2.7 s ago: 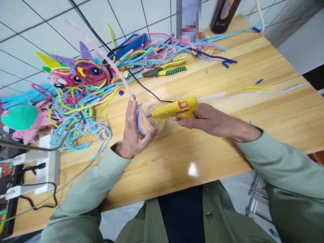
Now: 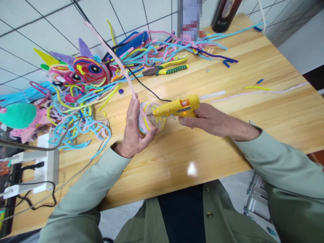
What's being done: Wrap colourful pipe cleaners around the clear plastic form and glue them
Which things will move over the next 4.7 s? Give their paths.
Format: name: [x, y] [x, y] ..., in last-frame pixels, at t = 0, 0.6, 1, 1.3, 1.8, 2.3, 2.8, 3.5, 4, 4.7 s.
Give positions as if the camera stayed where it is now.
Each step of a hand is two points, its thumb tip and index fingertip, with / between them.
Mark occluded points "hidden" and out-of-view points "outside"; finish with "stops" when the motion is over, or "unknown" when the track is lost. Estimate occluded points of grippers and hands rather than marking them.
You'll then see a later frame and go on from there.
yellow hot glue gun: [179, 107] [180, 107] [181, 106] [184, 102] [220, 69] [265, 63] [250, 69] stops
left hand: [157, 133]/[136, 100] [158, 135]/[137, 100] [158, 135]/[137, 101] [158, 134]/[137, 101] [159, 131]/[137, 102] [157, 129]/[139, 102] [159, 131]/[140, 101] [159, 128]/[148, 106] [160, 128]/[153, 108] [161, 128]/[152, 109]
right hand: [176, 121]/[179, 124] [177, 120]/[182, 124] [177, 120]/[182, 124] [179, 116]/[181, 119] [236, 76]/[216, 80] [256, 59]/[267, 53] [158, 107]/[155, 95] [140, 113]/[136, 100] [146, 114]/[147, 102] [145, 120]/[154, 109]

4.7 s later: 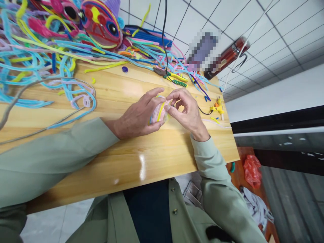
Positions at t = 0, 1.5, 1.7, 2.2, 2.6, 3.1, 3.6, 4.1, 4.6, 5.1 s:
left hand: [160, 122]/[168, 102] [161, 120]/[169, 104] [161, 120]/[169, 103] [160, 120]/[169, 103] [160, 120]/[169, 104] [161, 119]/[169, 109] [161, 119]/[170, 109] [162, 118]/[169, 109] [163, 114]/[169, 105] [163, 118]/[169, 109]

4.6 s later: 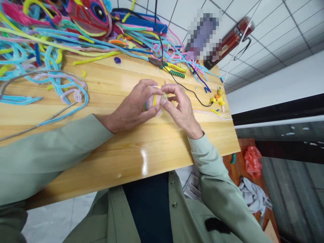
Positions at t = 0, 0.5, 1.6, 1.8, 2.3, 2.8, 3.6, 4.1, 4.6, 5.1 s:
left hand: [159, 107]/[165, 96] [159, 111]/[165, 101] [160, 112]/[165, 98] [160, 111]/[164, 101] [161, 110]/[161, 92] [160, 102]/[157, 89] [157, 102]/[155, 91] [156, 101]/[155, 91] [156, 101]/[155, 91] [157, 94]/[154, 88]

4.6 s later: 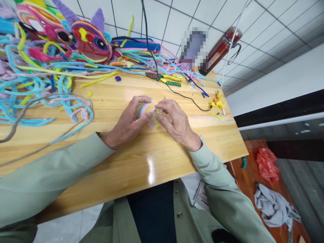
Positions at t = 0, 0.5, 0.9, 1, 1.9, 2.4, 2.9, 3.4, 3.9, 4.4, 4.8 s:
clear plastic form wrapped in pipe cleaners: [149, 113] [149, 114] [147, 115] [147, 115] [151, 116] [154, 114] [153, 117] stops
left hand: [153, 113]/[151, 103] [152, 106]/[151, 101] [152, 109]/[149, 103] [152, 110]/[150, 104] [150, 107]/[152, 102] [156, 118]/[155, 103] [155, 118]/[154, 105] [155, 121]/[154, 107] [155, 120]/[156, 109] stops
right hand: [157, 117]/[153, 109] [155, 118]/[152, 108] [154, 120]/[151, 110] [154, 121]/[152, 108] [155, 120]/[156, 108] [159, 122]/[159, 106] [158, 127]/[160, 109] [158, 129]/[160, 112] [160, 129]/[155, 116] [160, 129]/[157, 118] [158, 130]/[163, 110]

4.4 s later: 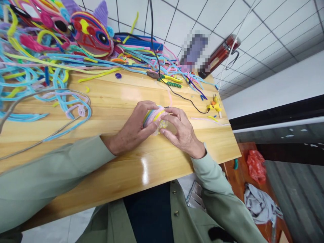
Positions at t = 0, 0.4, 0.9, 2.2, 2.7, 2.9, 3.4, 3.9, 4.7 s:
left hand: [159, 122]/[161, 110] [157, 121]/[159, 109] [157, 120]/[157, 109] [156, 115]/[154, 105] [156, 109]/[156, 106] [157, 110]/[157, 104] [160, 113]/[153, 108] [156, 114]/[154, 105] [158, 115]/[157, 108]
right hand: [161, 129]/[159, 118] [159, 131]/[165, 111] [159, 130]/[161, 114] [157, 129]/[159, 113] [157, 129]/[160, 112] [158, 128]/[160, 112] [155, 133]/[158, 114] [155, 133]/[160, 113] [170, 117]/[164, 115]

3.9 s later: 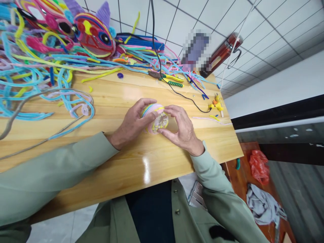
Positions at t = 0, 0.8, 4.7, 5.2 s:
yellow hot glue gun: [216, 105] [216, 105] [189, 104] [185, 105]
clear plastic form wrapped in pipe cleaners: [155, 118] [156, 119] hidden [149, 108]
right hand: [157, 132]/[161, 112] [171, 116]/[165, 114] [186, 113]/[176, 115] [177, 116]/[181, 127]

